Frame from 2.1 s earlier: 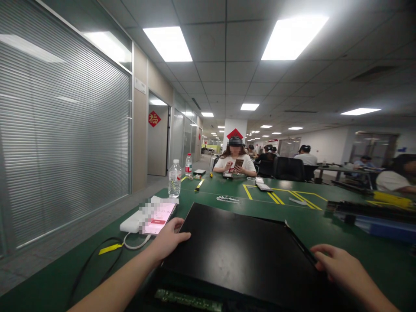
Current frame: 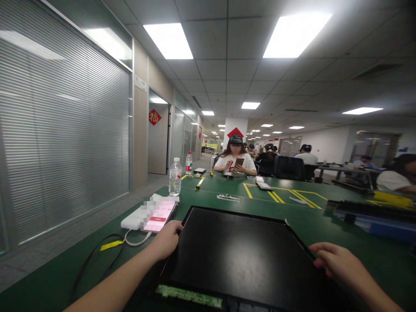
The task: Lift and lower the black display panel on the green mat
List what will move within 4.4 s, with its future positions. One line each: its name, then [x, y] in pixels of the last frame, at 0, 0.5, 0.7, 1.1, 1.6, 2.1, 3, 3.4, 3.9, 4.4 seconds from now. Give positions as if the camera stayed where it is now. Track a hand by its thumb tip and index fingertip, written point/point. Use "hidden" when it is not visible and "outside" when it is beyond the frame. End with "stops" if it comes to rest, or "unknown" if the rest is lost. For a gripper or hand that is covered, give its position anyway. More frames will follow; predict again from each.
black display panel: [241, 253] [241, 253] [241, 253] [241, 253] [242, 253] [244, 248] [243, 245] [243, 244] [242, 246] [243, 248]
left hand: [179, 237]/[187, 238] [181, 234]/[187, 235] [181, 235]/[188, 226] [178, 234]/[188, 224] [182, 239]/[189, 223] [184, 228]/[185, 212] [187, 222]/[183, 206] [190, 222]/[190, 213] [189, 230]/[191, 221] [194, 221]/[192, 223]

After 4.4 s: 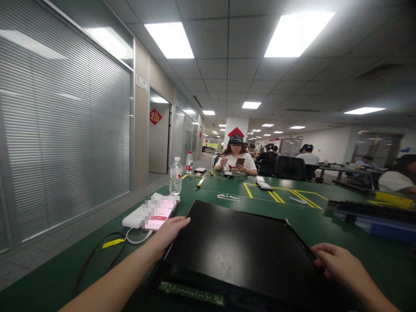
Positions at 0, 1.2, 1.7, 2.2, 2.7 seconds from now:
black display panel: [243, 247] [242, 242] [243, 235] [248, 230] [256, 237]
left hand: [195, 220]/[193, 222] [198, 224]/[197, 213] [194, 218]/[193, 205] [191, 214]/[191, 208] [193, 213]/[196, 214]
right hand: [315, 251]/[311, 252] [315, 250]/[311, 250] [312, 242]/[309, 250] unknown

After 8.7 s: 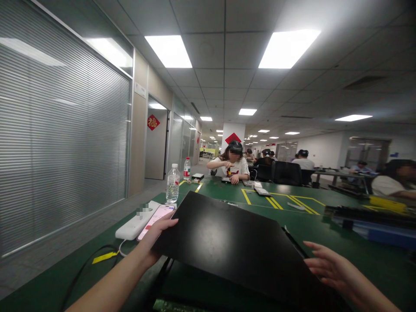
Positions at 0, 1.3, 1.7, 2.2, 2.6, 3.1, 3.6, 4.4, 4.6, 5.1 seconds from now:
black display panel: [233, 238] [242, 251] [242, 257] [241, 258] [240, 257] [241, 259] [241, 259] [242, 262] [241, 264] [242, 266]
left hand: [183, 220]/[187, 209] [193, 233]/[195, 227] [192, 241]/[196, 232] [197, 241]/[194, 238] [189, 237]/[189, 234] [188, 241]/[186, 235] [188, 241]/[187, 235] [185, 245]/[189, 244] [185, 248]/[188, 247] [184, 245]/[189, 249]

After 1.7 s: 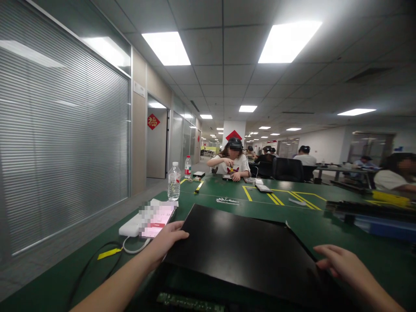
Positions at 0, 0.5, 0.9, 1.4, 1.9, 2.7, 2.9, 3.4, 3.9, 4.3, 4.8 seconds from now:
black display panel: [241, 250] [240, 251] [240, 251] [241, 252] [241, 252] [241, 255] stops
left hand: [192, 235]/[195, 227] [196, 236]/[194, 233] [189, 232]/[189, 229] [188, 236]/[186, 230] [188, 236]/[187, 230] [185, 240]/[189, 239] [185, 243]/[189, 242] [185, 240]/[190, 244] [180, 246]/[190, 246] [181, 247]/[190, 245] [176, 249]/[188, 246]
right hand: [315, 244]/[314, 251] [311, 249]/[311, 253] [312, 250]/[309, 255] [311, 253]/[308, 256] [313, 254]/[308, 257] [312, 253]/[309, 257] stops

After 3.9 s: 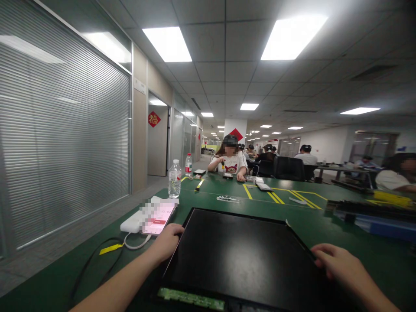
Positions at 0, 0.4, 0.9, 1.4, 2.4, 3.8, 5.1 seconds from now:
left hand: [181, 242]/[191, 242] [181, 243]/[191, 242] [177, 244]/[189, 242] [173, 239]/[188, 239] [178, 237]/[190, 233] [199, 302]/[207, 272] [188, 296]/[206, 281]

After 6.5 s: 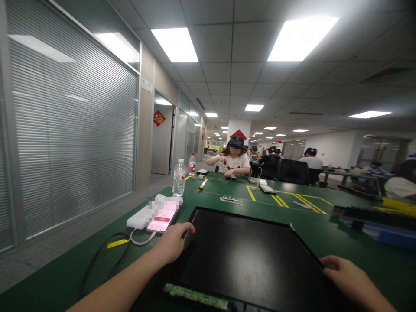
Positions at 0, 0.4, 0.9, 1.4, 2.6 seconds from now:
black display panel: [246, 255] [251, 252] [251, 249] [251, 248] [248, 252]
left hand: [177, 239]/[194, 233] [189, 236]/[196, 219] [192, 227]/[193, 214] [200, 224]/[193, 212] [199, 234]/[196, 231]

